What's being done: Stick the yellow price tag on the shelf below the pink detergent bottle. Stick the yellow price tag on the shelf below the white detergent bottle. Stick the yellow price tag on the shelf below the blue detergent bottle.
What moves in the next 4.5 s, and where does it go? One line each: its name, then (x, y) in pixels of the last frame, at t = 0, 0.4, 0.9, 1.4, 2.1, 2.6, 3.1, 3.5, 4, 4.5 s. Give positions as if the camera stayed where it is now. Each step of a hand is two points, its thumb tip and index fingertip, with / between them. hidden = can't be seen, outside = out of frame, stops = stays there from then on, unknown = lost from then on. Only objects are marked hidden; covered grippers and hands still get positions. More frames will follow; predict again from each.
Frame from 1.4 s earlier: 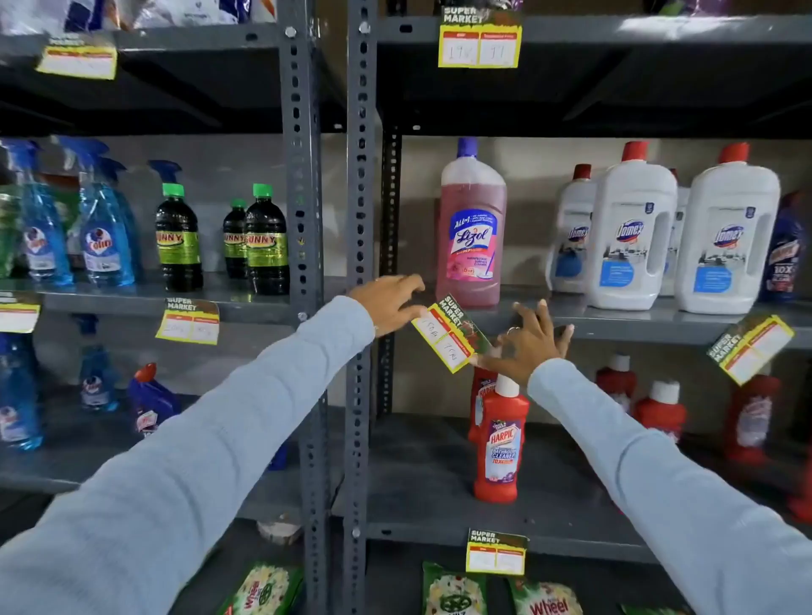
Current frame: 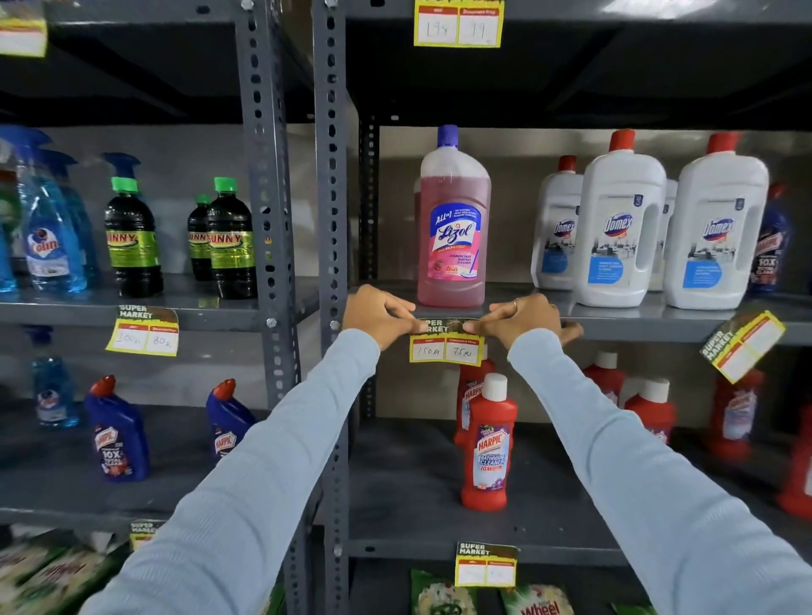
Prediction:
yellow supermarket price tag: (743, 344) (743, 344) (743, 344) (752, 346) (735, 372) (730, 347) stops
left hand: (427, 327)/(418, 329) (428, 323)/(413, 308) (422, 327)/(437, 300) (704, 347)/(672, 345) (706, 358)/(695, 361) (708, 324)/(683, 326) (685, 333)/(682, 310) outside outside outside
right hand: (465, 317)/(490, 324) (469, 316)/(495, 322) (560, 315)/(566, 305) (750, 321)/(733, 310) (753, 360)/(746, 353) (742, 327)/(766, 328) (793, 330)/(791, 320) outside outside outside

